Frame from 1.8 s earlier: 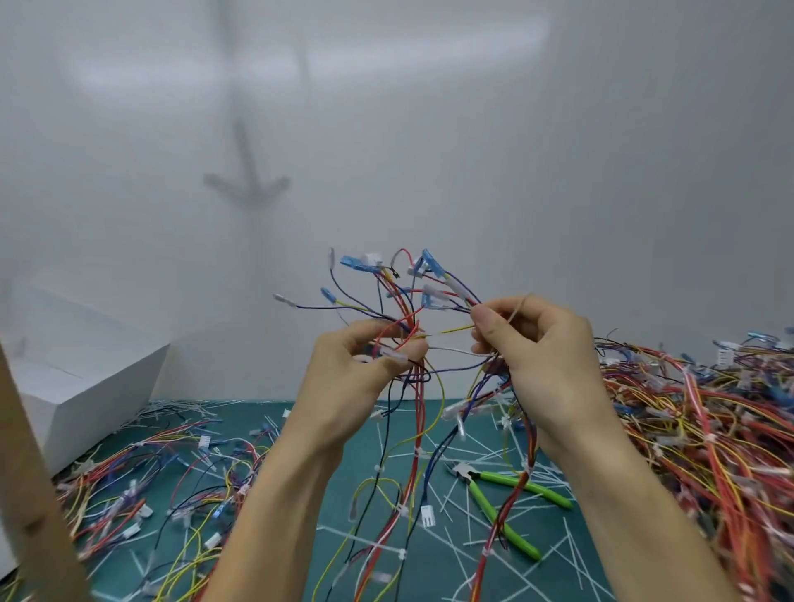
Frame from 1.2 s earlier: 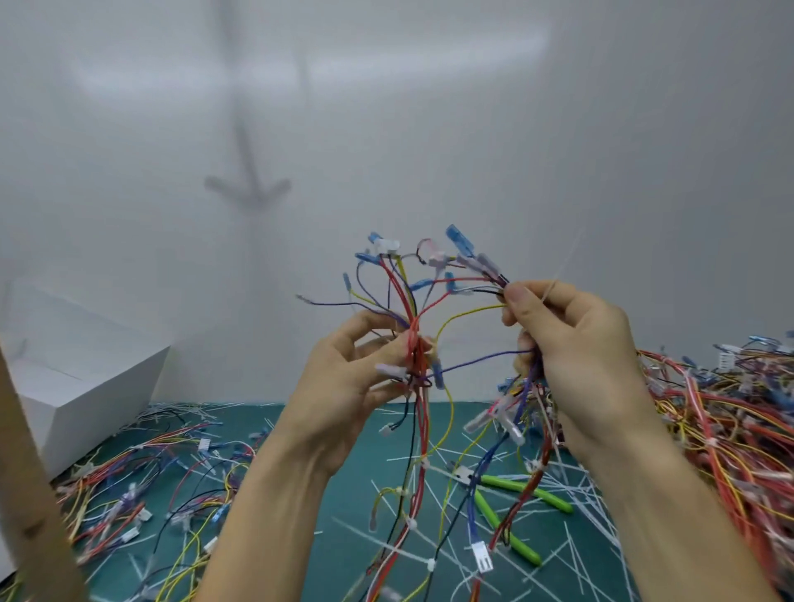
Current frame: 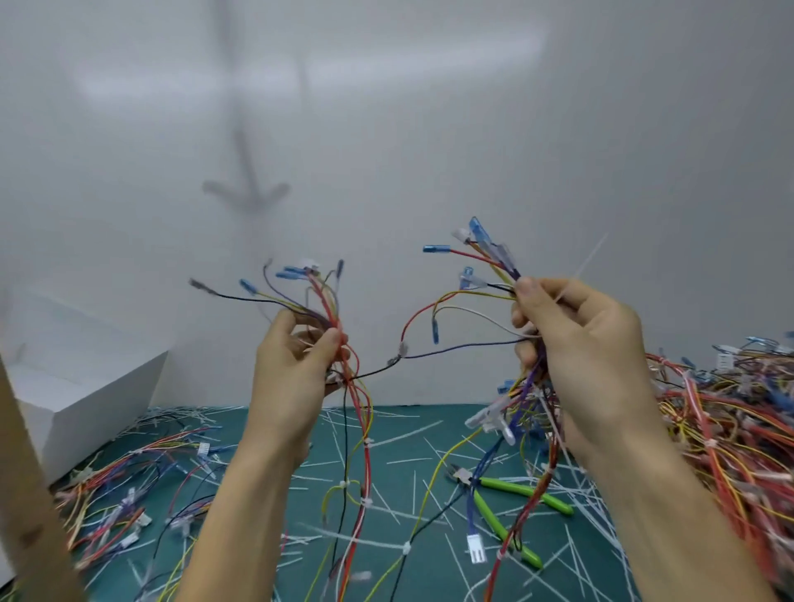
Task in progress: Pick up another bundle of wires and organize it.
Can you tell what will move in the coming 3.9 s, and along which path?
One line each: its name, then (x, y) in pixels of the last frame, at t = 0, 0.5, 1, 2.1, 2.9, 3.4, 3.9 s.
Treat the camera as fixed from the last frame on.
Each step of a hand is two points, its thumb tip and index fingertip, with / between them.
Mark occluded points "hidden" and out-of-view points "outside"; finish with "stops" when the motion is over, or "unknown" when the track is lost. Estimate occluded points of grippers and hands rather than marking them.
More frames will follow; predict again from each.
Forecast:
multicolored wire bundle: (356, 397) (374, 415) (381, 406) (274, 481) (247, 495) stops
multicolored wire bundle: (546, 397) (546, 395) (539, 394) (557, 386) (503, 384) (506, 375) (506, 363)
left hand: (334, 331)/(336, 328) (381, 349)/(381, 352) (426, 375)/(406, 315) (295, 433)/(291, 390) (469, 359)/(458, 317) (394, 340)/(409, 337) (410, 349)/(420, 346)
right hand: (523, 278)/(514, 296) (578, 274)/(566, 283) (536, 279)/(540, 289) (554, 311)/(563, 275) (494, 289)/(488, 262) (500, 291)/(495, 276) (504, 307)/(483, 289)

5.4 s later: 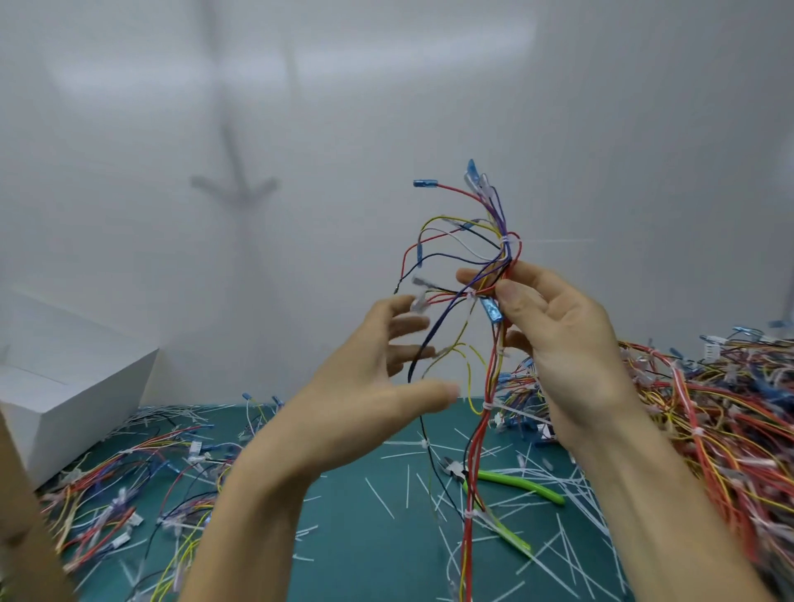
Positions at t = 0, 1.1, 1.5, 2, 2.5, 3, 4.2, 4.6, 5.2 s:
multicolored wire bundle: (496, 348) (399, 342) (435, 345) (480, 329) (490, 332) (453, 329) (352, 388) (356, 375) (357, 372)
left hand: (463, 397)/(433, 293) (373, 322)/(365, 311) (386, 311)/(400, 308) (437, 328)/(409, 323) (454, 456)/(434, 403) (378, 345)/(383, 349) (325, 293)/(350, 306) (311, 288)/(332, 317) (330, 300)/(332, 292)
right hand: (499, 281)/(482, 265) (439, 344)/(424, 366) (423, 349)/(412, 349) (482, 298)/(466, 295) (502, 289)/(487, 285) (497, 291)/(477, 285) (408, 451)/(381, 442) (409, 431)/(403, 451) (419, 439)/(408, 444)

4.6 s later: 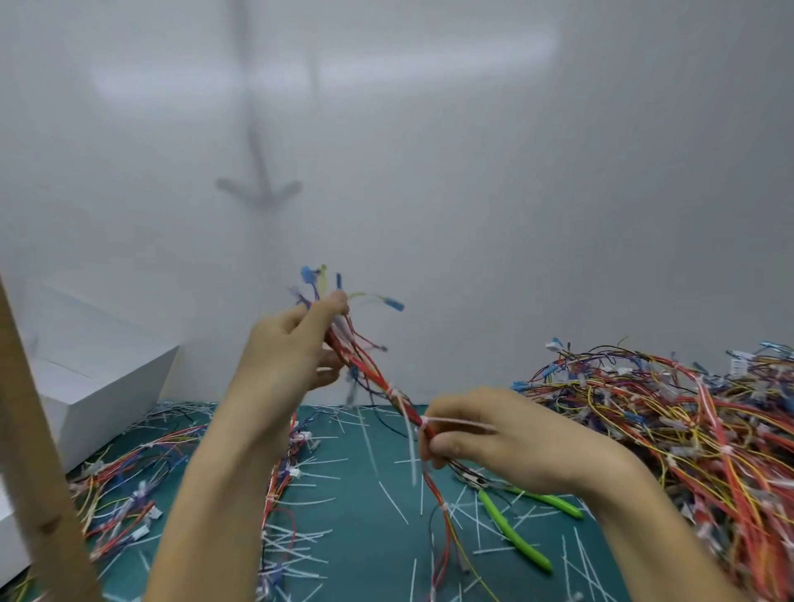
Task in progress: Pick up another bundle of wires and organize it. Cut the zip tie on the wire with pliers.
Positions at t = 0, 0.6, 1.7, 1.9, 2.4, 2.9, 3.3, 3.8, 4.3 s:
multicolored wire bundle: (378, 379) (379, 376) (398, 381) (393, 385) (401, 378) (411, 368) stops
green-handled cutting pliers: (506, 506) (506, 506) (490, 381) (504, 343) (481, 353) (453, 377) (456, 379) (458, 386) (456, 389)
left hand: (337, 291)/(356, 321) (355, 304)/(357, 296) (375, 319)/(376, 314) (379, 316)/(377, 323) (373, 312)/(372, 317) (390, 317)/(390, 318) (398, 316)/(399, 313) (399, 316)/(406, 313) (399, 322)/(406, 318)
right hand: (429, 437)/(424, 457) (438, 446)/(426, 450) (509, 374)/(503, 360) (519, 339)/(492, 340) (450, 343)/(432, 334) (421, 354)/(432, 407) (427, 350)/(442, 406) (427, 353)/(442, 413) (429, 353)/(436, 420)

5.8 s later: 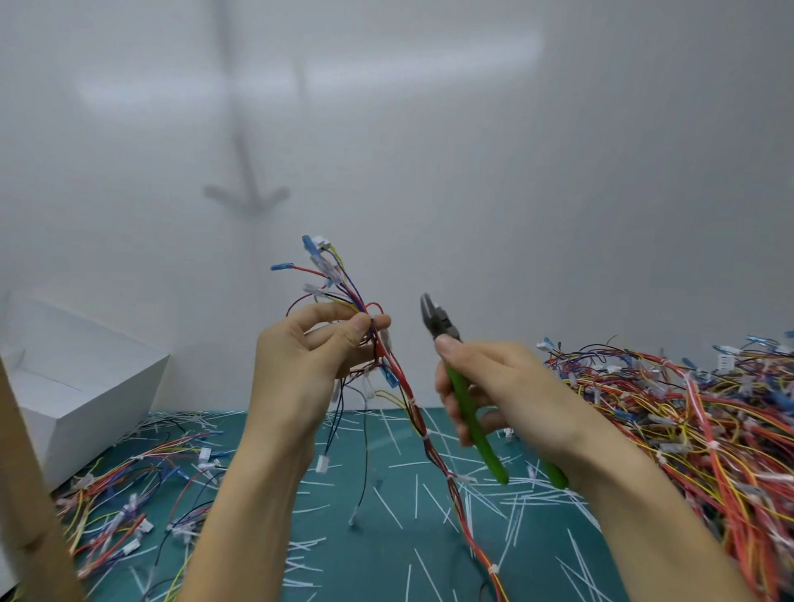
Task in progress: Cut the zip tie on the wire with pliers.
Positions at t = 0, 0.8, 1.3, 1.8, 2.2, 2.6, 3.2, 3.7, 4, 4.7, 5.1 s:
multicolored wire bundle: (396, 372) (460, 341) (457, 344) (438, 338) (413, 336) (411, 317) (424, 308) (429, 304) (432, 305) (426, 316) (426, 323)
green-handled cutting pliers: (462, 372) (511, 328) (508, 328) (514, 326) (510, 324) (450, 371) (457, 363) (462, 364) (466, 366) (469, 368) (461, 370)
left hand: (368, 316)/(368, 318) (358, 294)/(362, 322) (442, 344)/(432, 351) (425, 343)/(442, 351) (377, 322)/(388, 322) (383, 311)/(396, 306) (402, 310)/(412, 301) (408, 308)/(411, 294) (410, 313)/(413, 301) (406, 316)/(416, 325) (399, 320)/(415, 330)
right hand: (433, 338)/(436, 397) (458, 337)/(475, 343) (455, 337)/(468, 341) (474, 318)/(471, 323) (475, 307)/(476, 327) (414, 365)/(432, 389) (417, 350)/(446, 389) (425, 352)/(455, 394) (431, 354)/(458, 392) (436, 360)/(468, 386) (424, 360)/(462, 385)

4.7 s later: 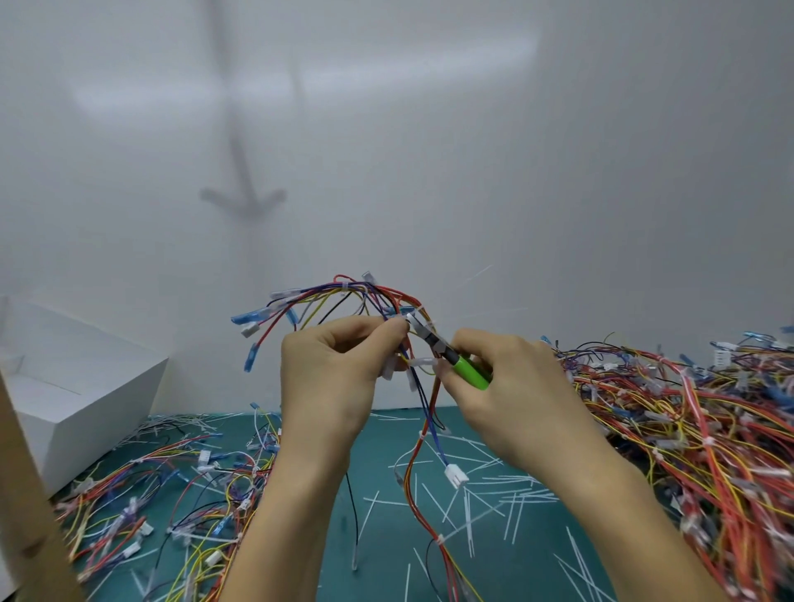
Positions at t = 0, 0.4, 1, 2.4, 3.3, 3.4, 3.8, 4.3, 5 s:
multicolored wire bundle: (421, 317) (421, 323) (424, 342) (442, 352) (399, 352) (401, 353) (402, 355) (400, 359) (396, 367)
green-handled cutting pliers: (464, 367) (457, 370) (485, 343) (491, 334) (443, 358) (446, 357) (451, 359) (450, 362) (455, 385)
left hand: (401, 316)/(411, 325) (395, 321)/(410, 330) (372, 313)/(392, 327) (445, 334)/(444, 327) (400, 328)/(393, 310) (404, 329)/(399, 309) (406, 334)/(414, 310) (403, 337)/(414, 313) (397, 345)/(411, 319)
right hand: (432, 360)/(464, 386) (420, 361)/(458, 385) (443, 335)/(462, 360) (440, 332)/(436, 342) (416, 345)/(428, 376) (415, 341)/(431, 373) (416, 340)/(439, 382) (413, 345)/(435, 387) (418, 352)/(433, 400)

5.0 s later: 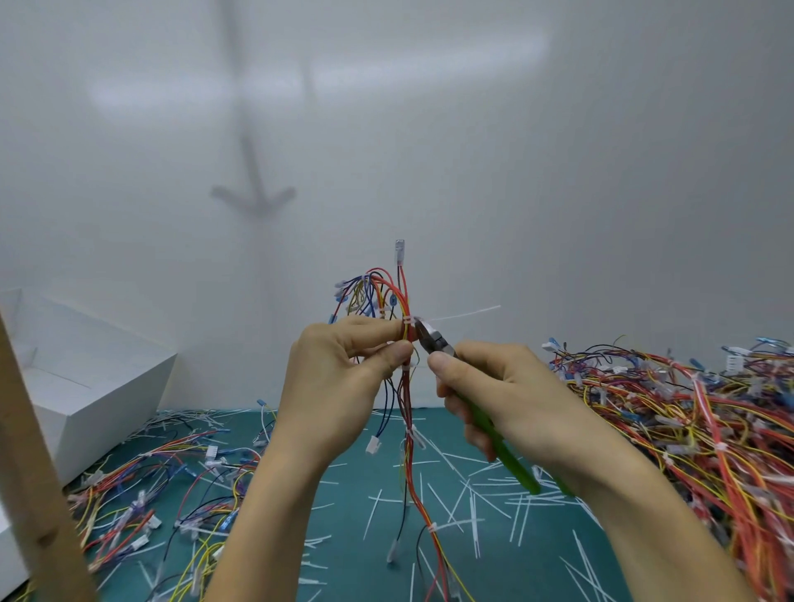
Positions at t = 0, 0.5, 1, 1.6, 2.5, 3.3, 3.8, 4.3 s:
multicolored wire bundle: (406, 366) (404, 365) (403, 366) (402, 365) (405, 366) (412, 372) (420, 370) (453, 370)
green-handled cutting pliers: (465, 385) (461, 374) (470, 383) (464, 369) (455, 374) (455, 373) (490, 356) (489, 353)
left hand: (407, 344)/(421, 319) (406, 345)/(419, 321) (401, 335)/(406, 319) (391, 336)/(381, 312) (394, 340)/(386, 307) (403, 340)/(397, 319) (403, 326)/(395, 309) (401, 327)/(415, 314)
right hand: (428, 351)/(443, 399) (423, 352)/(446, 395) (432, 338)/(437, 382) (429, 349)/(441, 380) (417, 354)/(438, 404) (418, 356)/(450, 399) (445, 334)/(455, 370) (440, 351)/(447, 362)

